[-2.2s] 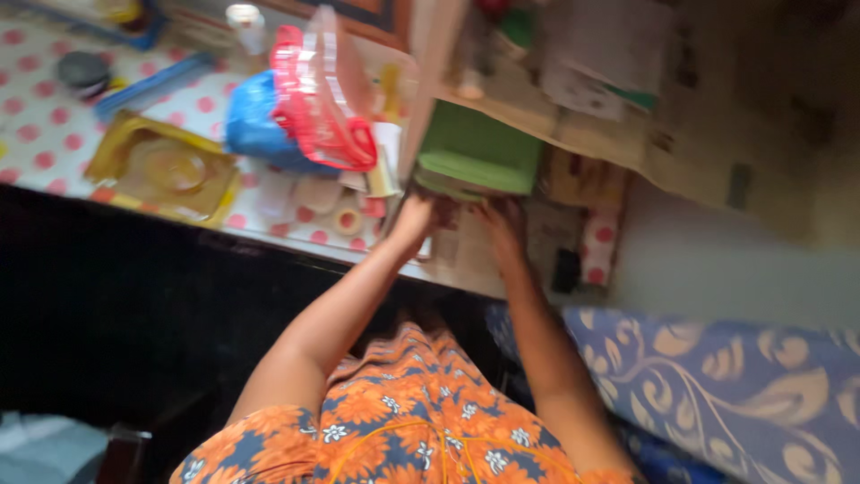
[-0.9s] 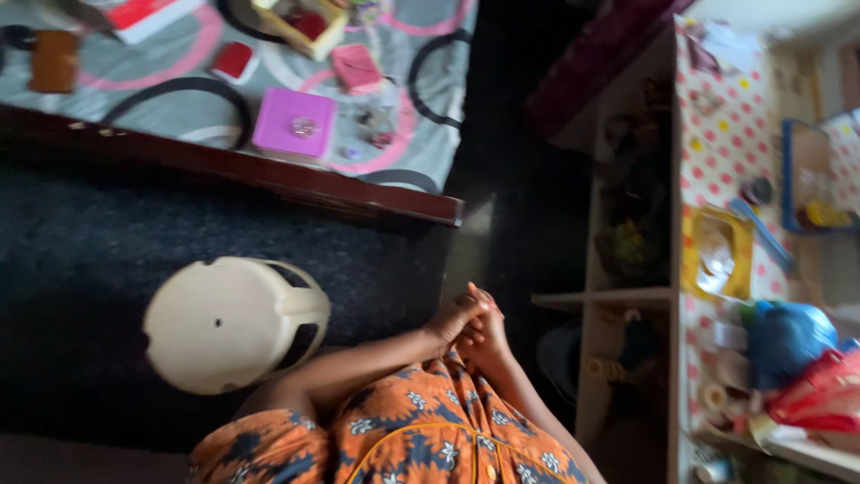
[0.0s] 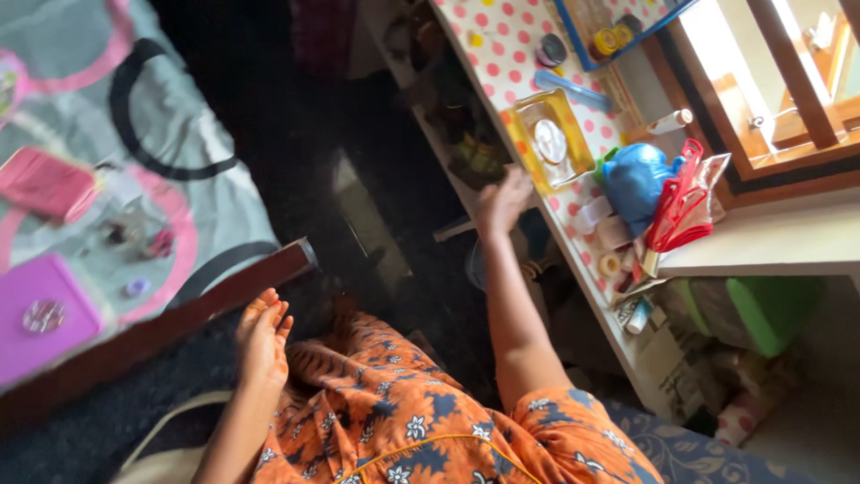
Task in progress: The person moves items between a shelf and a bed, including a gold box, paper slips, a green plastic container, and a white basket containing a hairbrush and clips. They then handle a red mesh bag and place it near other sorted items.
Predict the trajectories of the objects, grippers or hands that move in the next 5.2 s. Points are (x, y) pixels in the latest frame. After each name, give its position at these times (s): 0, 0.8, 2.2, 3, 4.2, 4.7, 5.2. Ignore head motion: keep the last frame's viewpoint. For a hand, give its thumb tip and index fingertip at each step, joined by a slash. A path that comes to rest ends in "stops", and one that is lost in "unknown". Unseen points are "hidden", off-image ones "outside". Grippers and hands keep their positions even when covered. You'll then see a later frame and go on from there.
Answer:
translucent gold box lid: (548, 140) (371, 100) outside outside outside outside outside
pink patterned pouch: (47, 184) (47, 184) (47, 184) (47, 163) (72, 108) stops
clear round lid: hidden hidden hidden hidden (195, 173) (159, 145) (159, 145)
small clear cup of trinkets: (125, 230) (125, 230) (125, 230) (125, 230) (125, 230) (125, 230) (129, 193)
left hand: (275, 305)/(270, 292) (263, 190)/(266, 183) outside outside outside outside outside
right hand: (495, 187)/(511, 168) (426, 121)/(413, 120) (119, 229)/(120, 228) (110, 170)/(117, 161) (230, 169)/(230, 165) (150, 253)/(148, 205) (151, 222)/(144, 171)

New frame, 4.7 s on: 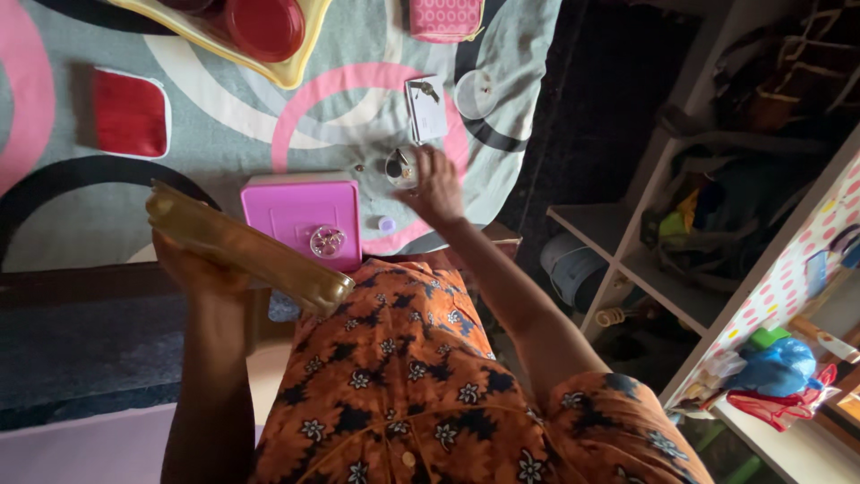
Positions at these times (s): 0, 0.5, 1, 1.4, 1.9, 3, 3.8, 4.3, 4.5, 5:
translucent gold box lid: (250, 249) (252, 245) (259, 244) (263, 245) (260, 244) (261, 244) (274, 243) (318, 247) (317, 243) (318, 299)
small clear cup of trinkets: (400, 165) (425, 147) (475, 98) (475, 98) (475, 98) (512, 92) (480, 95) stops
pink hair clip: (423, 200) (423, 200) (423, 202) (477, 127) (493, 105) (514, 92) (481, 97) (478, 104) stops
left hand: (161, 220)/(176, 205) (164, 217)/(186, 201) (164, 210)/(196, 202) (168, 216)/(199, 200) (165, 216)/(200, 204) (165, 212)/(195, 214) (179, 214)/(207, 190) (213, 209)/(239, 198) (208, 212)/(230, 214) (249, 257)/(261, 258)
right hand: (393, 196)/(418, 147) (411, 168)/(447, 122) (421, 216)/(412, 194) (476, 123)/(477, 112) (494, 105)/(507, 83) (489, 119)/(533, 71) (457, 122)/(495, 66) (405, 208)/(404, 201) (411, 235)/(389, 239) (363, 341)/(367, 306)

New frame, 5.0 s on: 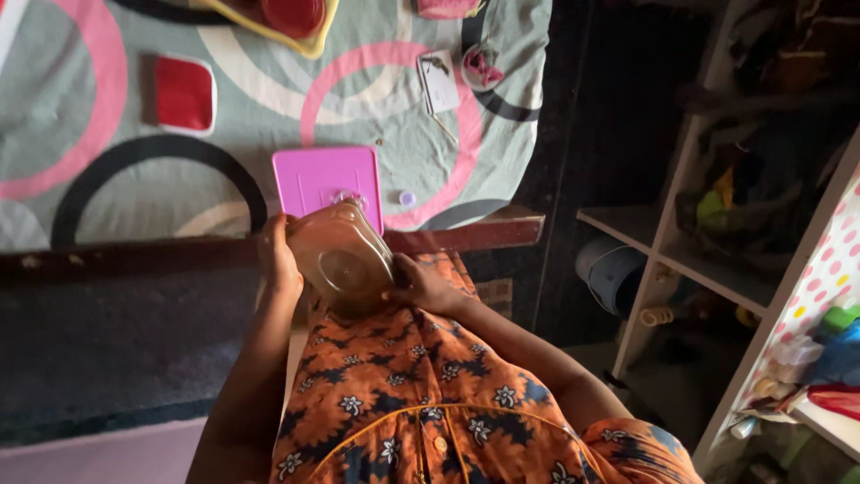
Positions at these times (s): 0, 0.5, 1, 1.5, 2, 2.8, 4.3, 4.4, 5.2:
translucent gold box lid: (343, 258) (341, 295) (280, 305) (242, 280) (219, 257) (227, 216) (162, 253) (154, 246) outside
small round case of rings: (349, 200) (349, 200) (349, 200) (373, 191) (444, 150) (445, 152) outside outside hidden
left hand: (281, 218)/(292, 221) (306, 297)/(323, 276) (237, 321)/(260, 291) (190, 283)/(218, 261) (166, 260)/(195, 243) (171, 204)/(223, 199) (108, 261)/(153, 236) (101, 254)/(147, 228) outside
right hand: (385, 296)/(390, 265) (396, 334)/(397, 275) (378, 237)/(369, 211) (365, 203)/(364, 167) (435, 163)/(457, 131) (442, 176)/(470, 151) outside outside (337, 35)/(350, 10)

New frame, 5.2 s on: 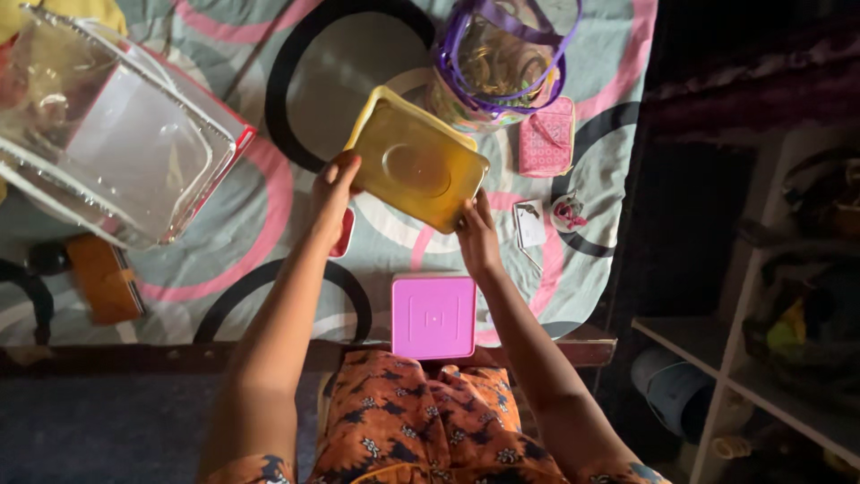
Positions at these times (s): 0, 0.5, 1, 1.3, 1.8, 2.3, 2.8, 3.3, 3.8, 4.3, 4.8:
translucent gold box lid: (417, 161) (415, 147) (412, 152) (419, 194) (432, 322) (608, 434) outside outside outside outside outside
cream plastic box: (411, 141) (412, 151) (415, 155) (428, 193) (441, 308) (585, 398) outside outside outside outside outside
left hand: (349, 158)/(352, 151) (370, 135)/(357, 135) (375, 150)/(354, 148) (389, 186)/(369, 179) (390, 299)/(376, 290) (552, 365)/(532, 330) (724, 437)/(709, 411) outside/(784, 477) outside outside outside
right hand: (467, 204)/(472, 180) (447, 177)/(456, 175) (455, 182)/(458, 175) (469, 220)/(476, 219) (506, 329)/(494, 303) (617, 438)/(607, 408) outside outside outside outside outside

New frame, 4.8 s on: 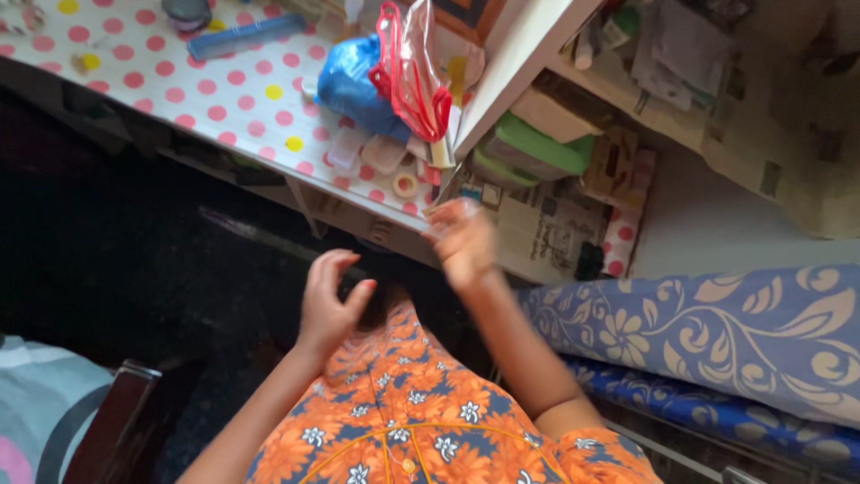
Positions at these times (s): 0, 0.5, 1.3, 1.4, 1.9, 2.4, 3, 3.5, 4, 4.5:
black carton with orange label: hidden hidden hidden hidden hidden outside (676, 6) (643, 21) stops
left hand: (364, 282)/(350, 263) (420, 320)/(427, 282) (403, 289)/(424, 258) (387, 246)/(403, 221) (457, 200)/(471, 190) (557, 213)/(567, 198) (571, 200)/(577, 190) (573, 203)/(577, 194) (546, 77)/(575, 52) (544, 70)/(571, 53)
right hand: (465, 210)/(449, 212) (389, 285)/(367, 286) (361, 280)/(357, 262) (368, 269)/(366, 248) (643, 123)/(637, 97) (698, 8)/outside (696, 10)/outside (662, 33)/(668, 27) (698, 61)/(693, 47) (689, 79)/(695, 56)

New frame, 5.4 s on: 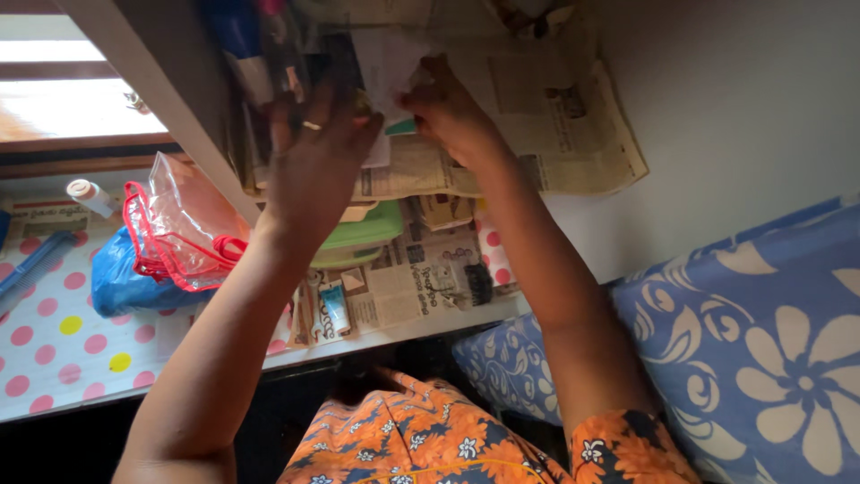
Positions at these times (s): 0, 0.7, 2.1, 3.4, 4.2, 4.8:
black carton with orange label: (336, 70) (343, 74) (314, 151) stops
stack of white paper slips: (387, 87) (438, 84) outside (278, 439) (282, 435) outside
pale lilac paper slip: hidden hidden outside (340, 360) (399, 292) (399, 292)
paper slip with teal stripe: hidden hidden hidden (281, 427) (287, 422) (259, 426)
left hand: (358, 148)/(372, 117) (354, 138)/(353, 133) outside (258, 436)/(277, 420) (270, 428)/(285, 414) (209, 479)/(235, 457)
right hand: (398, 102)/(413, 59) (441, 101)/(480, 28) outside (375, 349)/(373, 346) (310, 396)/(313, 382) (278, 427)/(264, 425)

